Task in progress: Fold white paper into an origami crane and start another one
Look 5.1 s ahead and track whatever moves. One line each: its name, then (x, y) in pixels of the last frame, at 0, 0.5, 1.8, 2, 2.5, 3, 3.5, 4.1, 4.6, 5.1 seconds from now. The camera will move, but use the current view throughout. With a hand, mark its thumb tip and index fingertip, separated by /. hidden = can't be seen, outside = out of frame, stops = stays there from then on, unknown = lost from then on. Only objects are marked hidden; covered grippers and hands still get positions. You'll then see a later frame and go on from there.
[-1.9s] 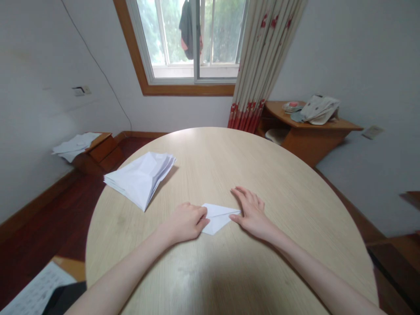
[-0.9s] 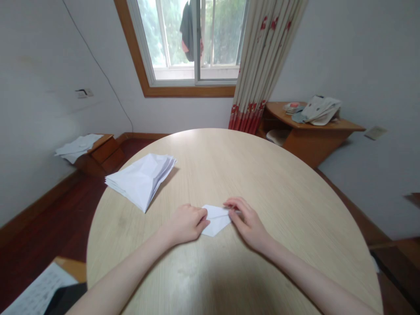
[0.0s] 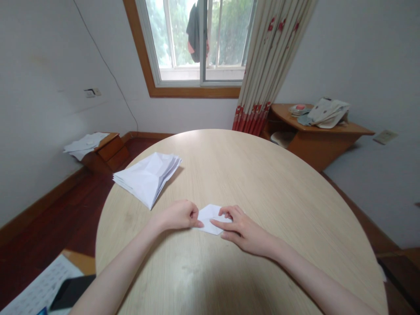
white origami paper: (212, 219) (219, 210) (221, 209) (221, 208) (221, 207) stops
left hand: (202, 225)/(191, 224) (214, 216)/(206, 220) (201, 219)/(195, 212) (203, 218)/(196, 212) (204, 216)/(197, 212) (215, 221)/(217, 218) (220, 219)/(217, 220) (218, 214)/(218, 218) (220, 214)/(216, 218) (217, 217)/(214, 216)
right hand: (222, 233)/(209, 223) (227, 223)/(218, 218) (230, 224)/(209, 215) (220, 234)/(208, 215) (217, 240)/(210, 211) (224, 226)/(218, 204) (226, 222)/(220, 211) (229, 212)/(229, 217) (228, 212)/(229, 216) (236, 212)/(233, 210)

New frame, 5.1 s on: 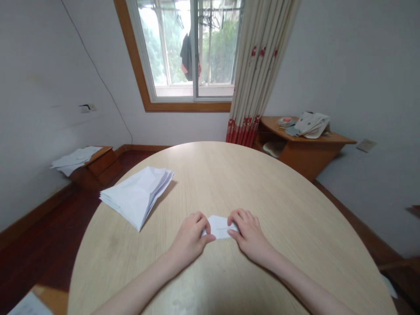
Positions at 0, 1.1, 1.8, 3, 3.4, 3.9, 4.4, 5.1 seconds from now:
white origami paper: (219, 227) (219, 227) (217, 230) (211, 234) (214, 232) stops
left hand: (213, 236)/(209, 235) (212, 242)/(221, 241) (213, 238)/(212, 234) (209, 231)/(210, 235) (218, 250)/(211, 242) (214, 238)/(213, 242) (214, 235)/(211, 239) (213, 240)/(204, 237)
right hand: (232, 229)/(229, 227) (242, 231)/(217, 221) (231, 241)/(216, 234) (223, 243)/(211, 241) (219, 244)/(214, 242) (222, 236)/(221, 242) (221, 232)/(224, 237) (224, 232)/(228, 235)

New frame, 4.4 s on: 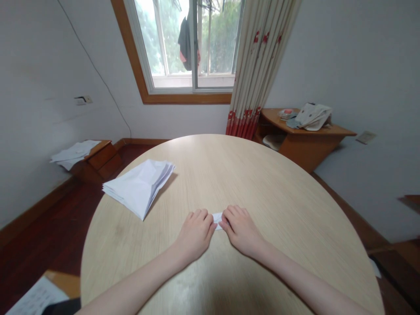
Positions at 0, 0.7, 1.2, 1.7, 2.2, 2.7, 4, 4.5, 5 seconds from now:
left hand: (215, 223)/(211, 227) (213, 228)/(205, 225) (208, 231)/(202, 224) (206, 229)/(206, 221) (212, 229)/(218, 228) (213, 225)/(217, 225) (213, 224)/(213, 223) (212, 223)/(214, 221) (216, 224)/(214, 229)
right hand: (221, 220)/(224, 225) (224, 221)/(227, 223) (230, 223)/(232, 219) (232, 223)/(233, 221) (229, 220)/(225, 221) (220, 227)/(217, 225) (218, 217)/(217, 220) (221, 221)/(216, 220) (220, 222)/(221, 228)

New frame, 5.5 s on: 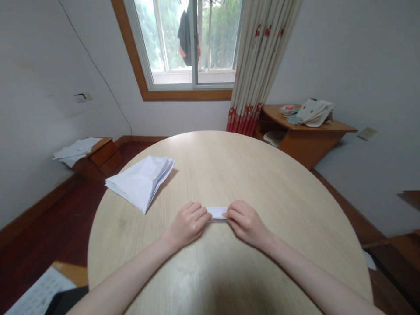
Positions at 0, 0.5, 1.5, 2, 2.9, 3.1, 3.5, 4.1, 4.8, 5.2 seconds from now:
white origami paper: (217, 213) (214, 206) (212, 210) (210, 221) (217, 216) (216, 216) (216, 218) (214, 216) stops
left hand: (210, 216)/(209, 219) (213, 218)/(218, 212) (209, 207)/(209, 205) (210, 210)/(216, 209) (215, 217)/(212, 213) (213, 217)/(211, 211) (211, 216)/(212, 212) (211, 217)/(209, 213) (211, 218)/(210, 219) (214, 220)/(213, 224)
right hand: (226, 213)/(226, 221) (226, 214)/(223, 217) (231, 208)/(220, 201) (234, 209)/(219, 200) (226, 212)/(219, 210) (225, 213)/(219, 211) (224, 219)/(217, 214) (219, 212)/(218, 214) (222, 219)/(220, 222) (229, 225)/(221, 222)

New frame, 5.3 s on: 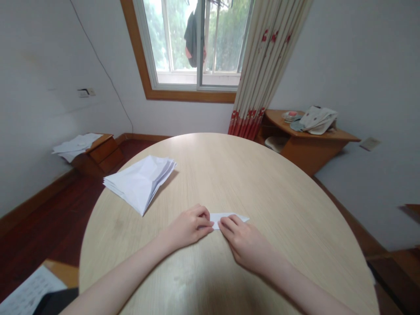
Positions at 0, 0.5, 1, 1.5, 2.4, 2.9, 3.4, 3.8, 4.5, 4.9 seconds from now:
white origami paper: (216, 220) (216, 219) (217, 216) (216, 213) (213, 225) (213, 227) (214, 226) (214, 227) (217, 230) (217, 232)
left hand: (214, 227)/(214, 230) (209, 221)/(216, 219) (211, 227)/(217, 215) (212, 228)/(214, 211) (205, 216)/(214, 211) (205, 217)/(210, 219) (204, 230)/(213, 219) (207, 231)/(212, 222) (214, 222)/(213, 226) (212, 221)/(212, 226)
right hand: (232, 236)/(219, 230) (230, 240)/(215, 223) (222, 244)/(215, 219) (224, 234)/(217, 216) (221, 234)/(213, 232) (224, 228)/(210, 225) (224, 227)/(208, 218) (223, 231)/(211, 224) (223, 223)/(217, 226) (222, 221)/(219, 226)

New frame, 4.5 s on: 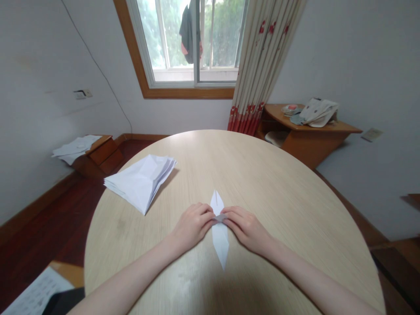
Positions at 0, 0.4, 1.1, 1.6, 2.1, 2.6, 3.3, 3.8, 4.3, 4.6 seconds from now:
left hand: (216, 219)/(215, 222) (214, 217)/(214, 223) (214, 218)/(212, 214) (213, 215)/(211, 204) (215, 218)/(218, 211) (215, 220)/(212, 211) (214, 223)/(214, 216) (214, 222)/(214, 216) (216, 219)/(217, 217) (214, 217)/(217, 213)
right hand: (226, 219)/(220, 222) (224, 217)/(221, 222) (223, 216)/(220, 211) (223, 217)/(213, 208) (224, 219)/(211, 206) (222, 217)/(211, 207) (223, 217)/(218, 200) (224, 216)/(214, 204) (225, 215)/(216, 203) (226, 215)/(222, 203)

